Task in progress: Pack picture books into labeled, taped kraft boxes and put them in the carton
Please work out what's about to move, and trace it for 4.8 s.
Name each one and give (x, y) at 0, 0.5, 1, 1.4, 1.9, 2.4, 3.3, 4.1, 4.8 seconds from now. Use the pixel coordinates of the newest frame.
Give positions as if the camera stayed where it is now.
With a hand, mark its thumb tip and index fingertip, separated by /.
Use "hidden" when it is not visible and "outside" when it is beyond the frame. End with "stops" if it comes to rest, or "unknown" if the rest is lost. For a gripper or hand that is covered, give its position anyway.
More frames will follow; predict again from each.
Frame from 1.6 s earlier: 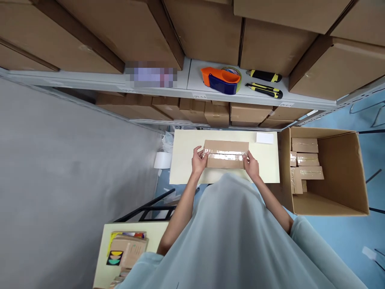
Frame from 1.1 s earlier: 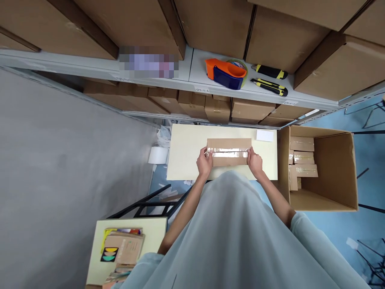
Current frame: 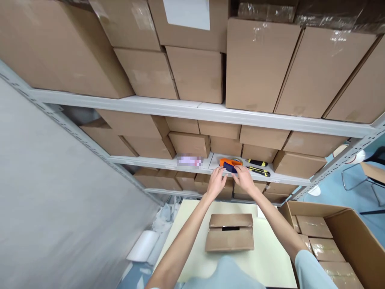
orange and blue tape dispenser: (230, 165) (230, 165) (236, 198) (241, 218) (235, 226) (237, 232) (234, 240) (236, 228) (247, 223)
left hand: (226, 175)/(227, 169) (227, 177)/(228, 171) (233, 210)/(233, 205) (235, 232)/(236, 225) (219, 220)/(219, 212) (221, 223)/(225, 222) (219, 226)/(221, 231) (206, 221)/(208, 226) (203, 228)/(204, 232)
right hand: (232, 174)/(232, 168) (232, 170)/(232, 166) (235, 204)/(233, 202) (236, 223)/(233, 223) (230, 234)/(230, 232) (234, 246)/(235, 239) (231, 253)/(233, 246) (231, 235)/(240, 238) (243, 228)/(253, 230)

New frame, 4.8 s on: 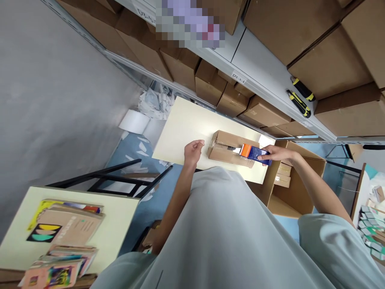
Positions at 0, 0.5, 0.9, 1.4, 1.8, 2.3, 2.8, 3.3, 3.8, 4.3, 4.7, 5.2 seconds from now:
orange and blue tape dispenser: (255, 153) (252, 152) (252, 152) (251, 153) (252, 155) (254, 156) (267, 160) (278, 162) (268, 160) (263, 163) (273, 157) (274, 89)
left hand: (205, 140)/(204, 142) (204, 140)/(204, 142) (204, 142)/(204, 143) (211, 143)/(208, 141) (227, 157)/(216, 137) (229, 164)/(225, 140) (229, 162)/(223, 139) (231, 163)/(224, 139) (231, 163)/(224, 139) (232, 164)/(225, 139) (258, 173)/(264, 154) (272, 126)/(284, 103)
right hand: (259, 162)/(261, 163) (254, 158)/(259, 161) (254, 159)/(258, 161) (252, 160)/(256, 160) (253, 162)/(256, 163) (256, 163)/(256, 165) (271, 166)/(266, 168) (284, 167)/(280, 170) (268, 165)/(269, 167) (261, 167)/(259, 165) (270, 162)/(274, 158) (280, 104)/(276, 100)

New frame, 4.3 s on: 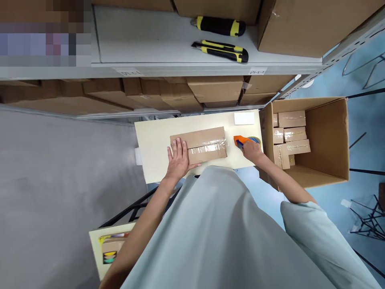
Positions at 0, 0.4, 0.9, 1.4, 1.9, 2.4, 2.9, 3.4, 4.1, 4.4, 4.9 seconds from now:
orange and blue tape dispenser: (246, 143) (242, 135) (150, 50) (141, 37) (144, 40) stops
left hand: (204, 162)/(184, 140) (222, 165)/(216, 140) (174, 109)/(147, 66) (165, 90)/(147, 57) (177, 119)/(162, 98) (194, 153)/(185, 139) (222, 155)/(220, 139) (222, 160)/(225, 145) (191, 150)/(165, 140) (192, 149)/(166, 140) (188, 144)/(167, 138)
right hand: (241, 150)/(243, 148) (236, 144)/(245, 136) (154, 71)/(160, 66) (141, 43)/(146, 39) (163, 58)/(155, 32) (215, 142)/(224, 128) (223, 139)/(224, 131) (226, 141)/(226, 132) (208, 147)/(228, 130) (204, 147)/(224, 128) (210, 139)/(230, 126)

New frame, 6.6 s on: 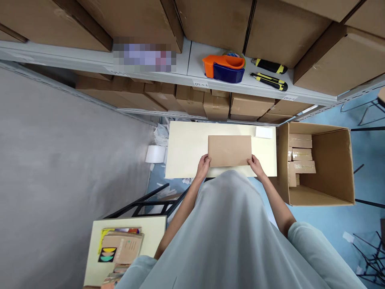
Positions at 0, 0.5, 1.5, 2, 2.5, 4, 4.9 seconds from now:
small kraft box: (230, 151) (229, 151) (234, 141) (230, 141) (231, 142) (229, 145) (229, 145)
left hand: (209, 158)/(209, 155) (213, 159)/(210, 156) (216, 143)/(213, 135) (208, 143)/(209, 140) (213, 149)/(211, 145) (263, 139)/(266, 134) (266, 135)/(266, 137)
right hand: (247, 159)/(247, 156) (248, 159)/(245, 158) (253, 144)/(256, 134) (253, 143)/(252, 138) (252, 147)/(251, 141) (269, 137)/(268, 136) (269, 135)/(266, 138)

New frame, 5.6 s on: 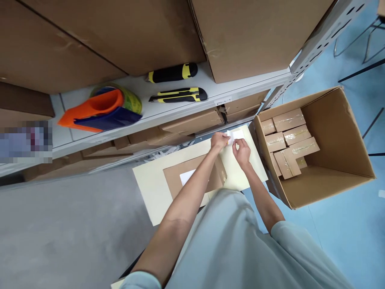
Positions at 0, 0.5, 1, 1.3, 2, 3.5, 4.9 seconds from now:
white adhesive label: (229, 138) (217, 142) (217, 143) (219, 143) (195, 197) (184, 230) (187, 222)
right hand: (235, 142)/(233, 141) (226, 137)/(227, 139) (224, 136)/(228, 137) (225, 136)/(228, 137) (208, 178)/(215, 176) (175, 229)/(181, 224) (178, 222)/(183, 217)

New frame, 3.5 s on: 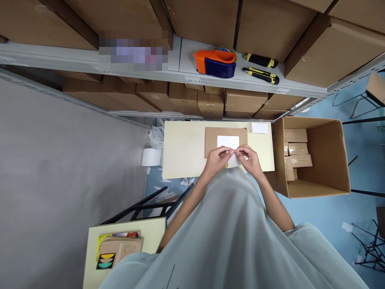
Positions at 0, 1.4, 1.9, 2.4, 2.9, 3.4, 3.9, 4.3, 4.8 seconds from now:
white adhesive label: (233, 160) (235, 156) (234, 149) (233, 152) (231, 151) (235, 145) (238, 138) (238, 137) (228, 143)
left hand: (235, 151)/(234, 153) (239, 149)/(235, 151) (233, 149)/(235, 151) (229, 148)/(231, 151) (226, 148)/(227, 145) (233, 151)/(230, 152) stops
right hand: (236, 151)/(234, 154) (237, 149)/(234, 151) (235, 149)/(232, 152) (233, 149)/(230, 152) (234, 153)/(233, 143) (237, 147)/(245, 137) (240, 143)/(245, 134) (239, 141)/(245, 133) (230, 149)/(230, 150)

